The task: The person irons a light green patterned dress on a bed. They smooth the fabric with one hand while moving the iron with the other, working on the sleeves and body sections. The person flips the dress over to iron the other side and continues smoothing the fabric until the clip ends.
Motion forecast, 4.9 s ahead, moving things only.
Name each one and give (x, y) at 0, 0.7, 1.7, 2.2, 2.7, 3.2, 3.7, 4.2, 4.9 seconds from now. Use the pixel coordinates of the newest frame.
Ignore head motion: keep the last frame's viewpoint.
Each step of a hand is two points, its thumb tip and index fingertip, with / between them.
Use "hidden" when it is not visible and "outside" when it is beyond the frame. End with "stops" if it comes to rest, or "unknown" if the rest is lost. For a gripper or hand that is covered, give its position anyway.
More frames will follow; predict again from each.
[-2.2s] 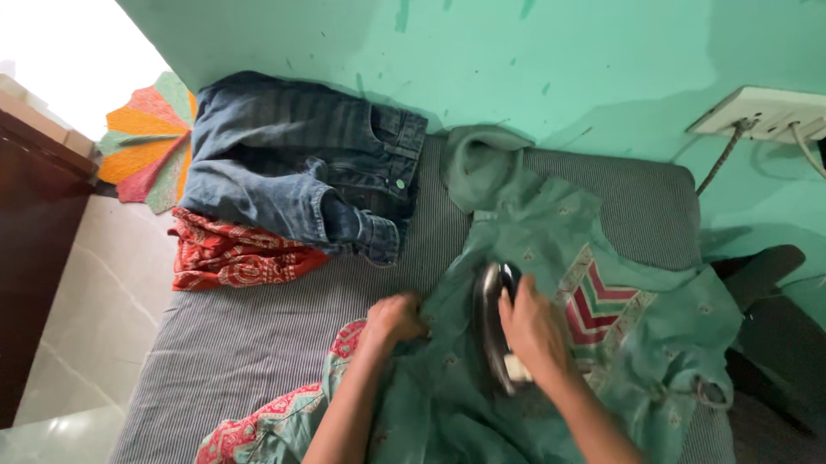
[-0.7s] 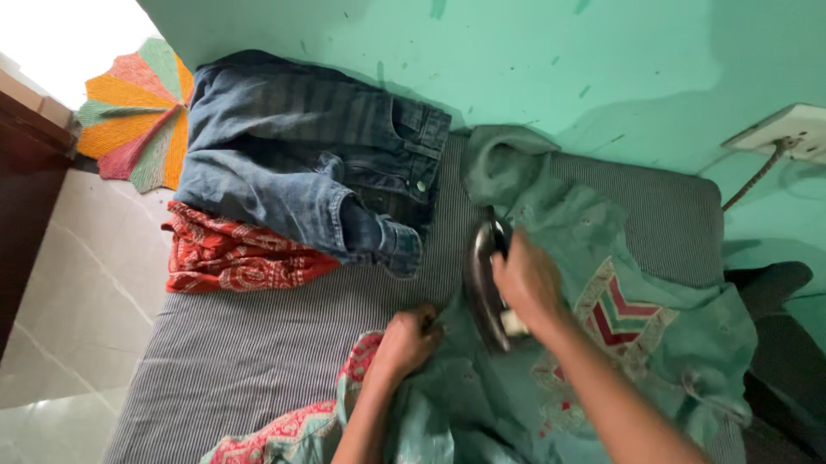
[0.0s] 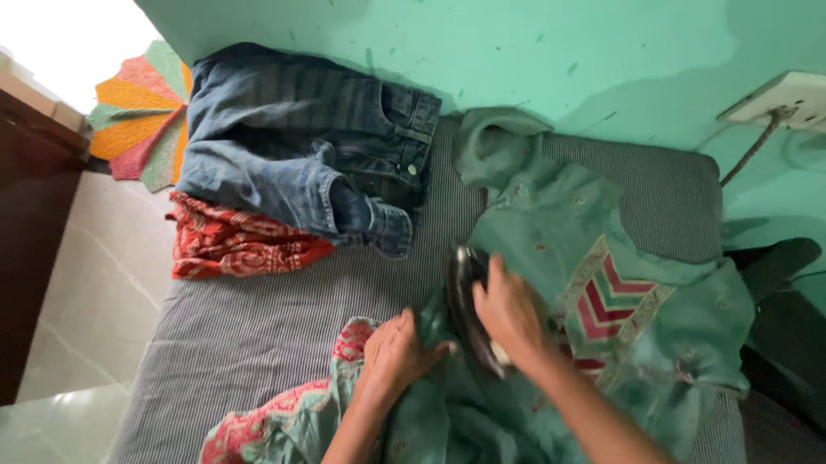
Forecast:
metal clothes iron with black handle: (479, 309) (496, 359) (410, 313) (531, 380) (576, 239) (580, 237) (583, 202) (563, 275) (575, 251)
light green embroidered dress: (555, 361) (561, 340) (547, 350) stops
left hand: (447, 348)/(412, 317) (400, 356)/(383, 339) (342, 274)/(328, 281) (489, 272)/(494, 263) (496, 306)/(484, 263) (500, 306)/(488, 264) (500, 307)/(487, 263) (494, 310)/(486, 266) (490, 306)/(485, 261)
right hand: (476, 284)/(495, 263) (495, 361)/(506, 324) (391, 306)/(403, 288) (529, 371)/(542, 357) (595, 207)/(614, 215) (595, 200)/(614, 204) (600, 160)/(617, 162) (570, 240)/(590, 245) (577, 217)/(592, 216)

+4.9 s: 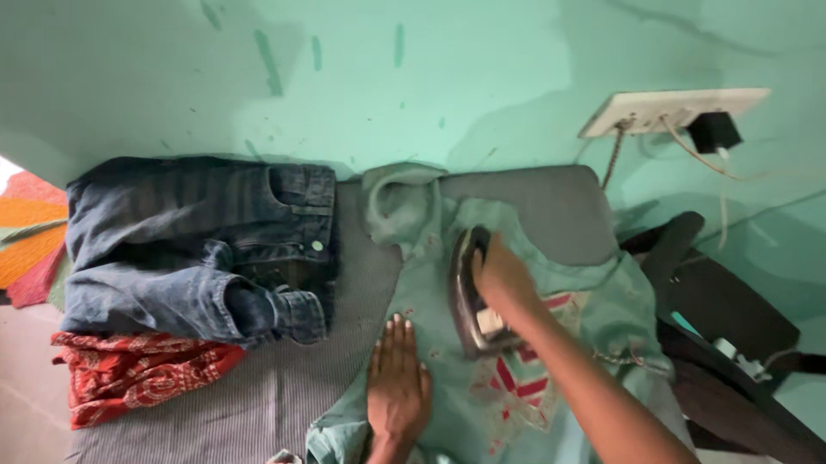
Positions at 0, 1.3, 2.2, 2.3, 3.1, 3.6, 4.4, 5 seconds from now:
metal clothes iron with black handle: (481, 293) (597, 436) (591, 184) (598, 201) (614, 235) stops
light green embroidered dress: (490, 380) (476, 377) (413, 364) (421, 362) (414, 364) (410, 386) (393, 318) (409, 297)
folded blue jeans: (203, 249) (203, 249) (203, 249) (203, 249) (185, 223) (168, 274) stops
left hand: (420, 366)/(403, 322) (408, 332)/(390, 288) (264, 405)/(247, 401) (308, 383)/(276, 377) (321, 241)/(270, 227) (311, 304)/(295, 292) (334, 301)/(321, 296) (375, 374)/(309, 331)
right hand: (480, 253)/(494, 246) (571, 375)/(586, 348) (599, 192)/(618, 175) (609, 217)/(638, 200) (506, 294)/(523, 267) (562, 282)/(561, 281) (440, 285)/(467, 261) (475, 302)/(483, 301)

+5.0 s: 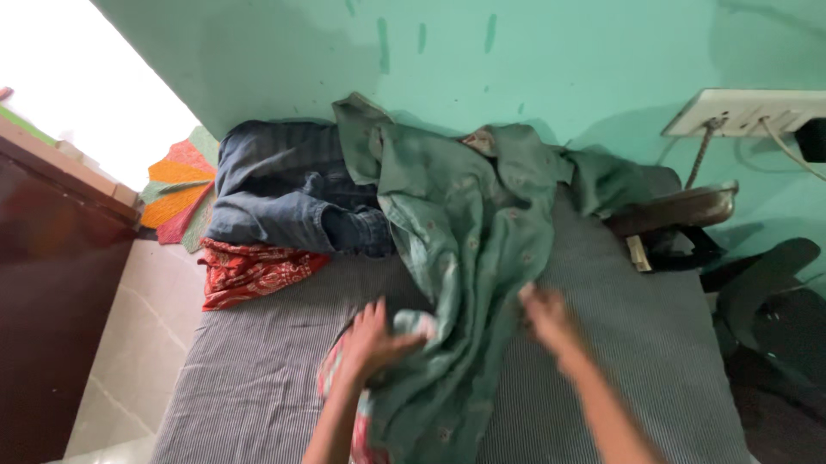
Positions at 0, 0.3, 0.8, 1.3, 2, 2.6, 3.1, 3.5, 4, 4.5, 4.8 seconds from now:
light green embroidered dress: (465, 277) (471, 296) (517, 319) (472, 315) (497, 293) (489, 316) (516, 316) (468, 325) (469, 322) (487, 317) (506, 330)
left hand: (425, 331)/(377, 289) (431, 404)/(430, 412) (429, 314)/(395, 298) (384, 283)/(355, 281) (393, 324)/(369, 303) (329, 447)/(321, 409) (396, 331)/(396, 324) (350, 341)/(344, 311) (351, 334)/(341, 307) (351, 353)/(318, 341) (384, 436)/(372, 385)
right hand: (526, 292)/(535, 298) (527, 341)/(540, 335) (608, 307)/(630, 292) (516, 234)/(542, 227) (619, 331)/(631, 339) (658, 404)/(684, 365) (641, 335)/(653, 321) (572, 345)/(584, 317) (576, 336)/(575, 314) (652, 309)/(655, 299) (678, 403)/(697, 367)

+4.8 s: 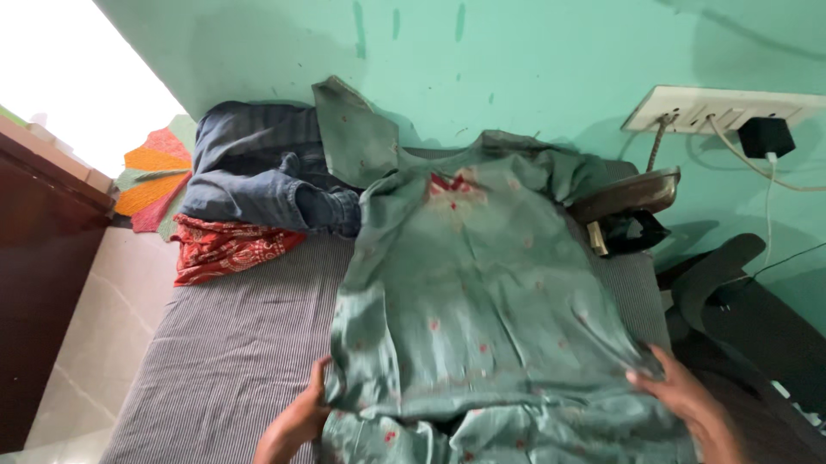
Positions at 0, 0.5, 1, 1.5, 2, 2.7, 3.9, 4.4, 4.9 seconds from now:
metal clothes iron with black handle: (626, 210) (626, 210) (626, 210) (626, 210) (615, 197) (604, 302) (551, 253) (568, 338) (563, 263)
light green embroidered dress: (471, 309) (449, 302) (451, 283) stops
left hand: (352, 409)/(341, 363) (344, 266)/(343, 268) (403, 273)/(377, 253) (489, 298)/(471, 253) (535, 309)/(516, 261) (515, 282)/(506, 251) (461, 279)/(447, 246) stops
right hand: (625, 373)/(643, 342) (529, 244)/(539, 250) (476, 262)/(496, 231) (524, 306)/(539, 285) (602, 236)/(620, 229) (579, 291)/(599, 302) (561, 241)/(579, 246) (586, 322)/(609, 327) (572, 237)/(593, 245)

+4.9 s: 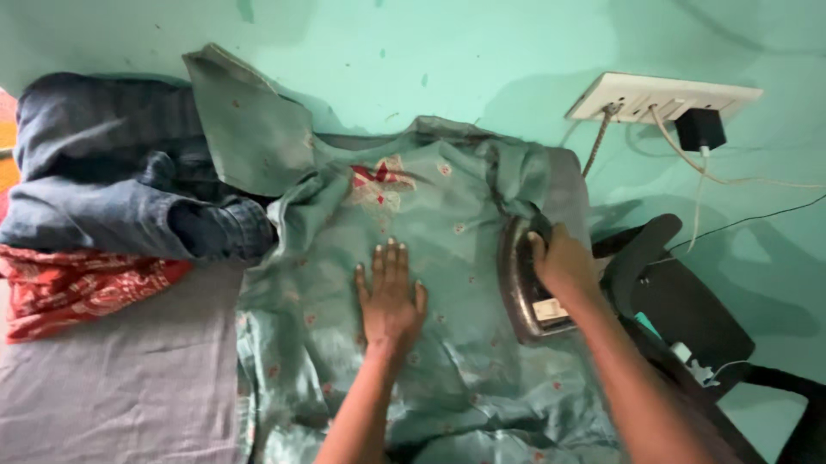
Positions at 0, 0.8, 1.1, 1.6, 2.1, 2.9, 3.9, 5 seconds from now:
metal clothes iron with black handle: (534, 277) (523, 316) (498, 233) (544, 385) (452, 241) (456, 274) (468, 315) (419, 287)
left hand: (418, 284)/(400, 244) (417, 284)/(399, 244) (416, 284)/(397, 245) (417, 285)/(396, 246) (412, 289)/(390, 248) (356, 299)/(321, 262) (360, 302)/(324, 267) (356, 292)/(319, 257)
right hand: (534, 234)/(554, 240) (523, 282)/(543, 288) (495, 192)/(514, 198) (538, 355)/(553, 346) (433, 196)/(457, 201) (443, 236)/(465, 239) (458, 273)/(477, 280) (414, 255)/(427, 245)

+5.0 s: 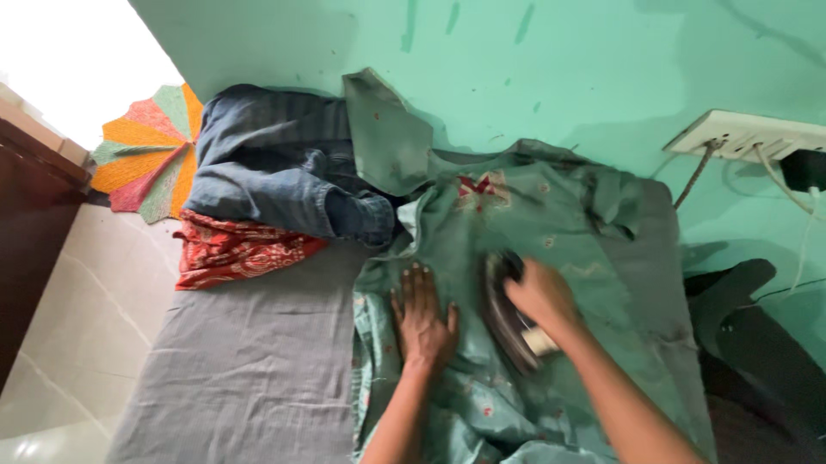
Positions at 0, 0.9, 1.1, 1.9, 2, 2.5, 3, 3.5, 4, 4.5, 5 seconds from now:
metal clothes iron with black handle: (514, 309) (534, 384) (490, 326) (510, 407) (485, 372) (459, 345) (451, 333) (457, 377) (409, 307) (443, 394) (398, 325)
light green embroidered dress: (503, 316) (503, 316) (503, 316) (503, 316) (503, 316) (518, 332) (518, 321) (517, 330) (514, 322) (514, 323) (507, 322)
left hand: (453, 306)/(424, 268) (443, 318)/(421, 274) (440, 314)/(418, 268) (418, 331)/(406, 280) (417, 329)/(407, 281) (386, 279)/(395, 240) (375, 284)/(382, 274) (379, 351)/(354, 341) (346, 360)/(339, 360) (361, 337)/(354, 337) (346, 316)/(341, 317)
right hand: (509, 279)/(522, 271) (521, 368)/(535, 344) (484, 299)/(503, 281) (509, 395)/(519, 363) (483, 353)/(497, 336) (456, 323)/(473, 302) (448, 311)/(461, 292) (458, 355)/(468, 335) (404, 282)/(414, 263) (437, 396)/(441, 362) (393, 296)/(403, 268)

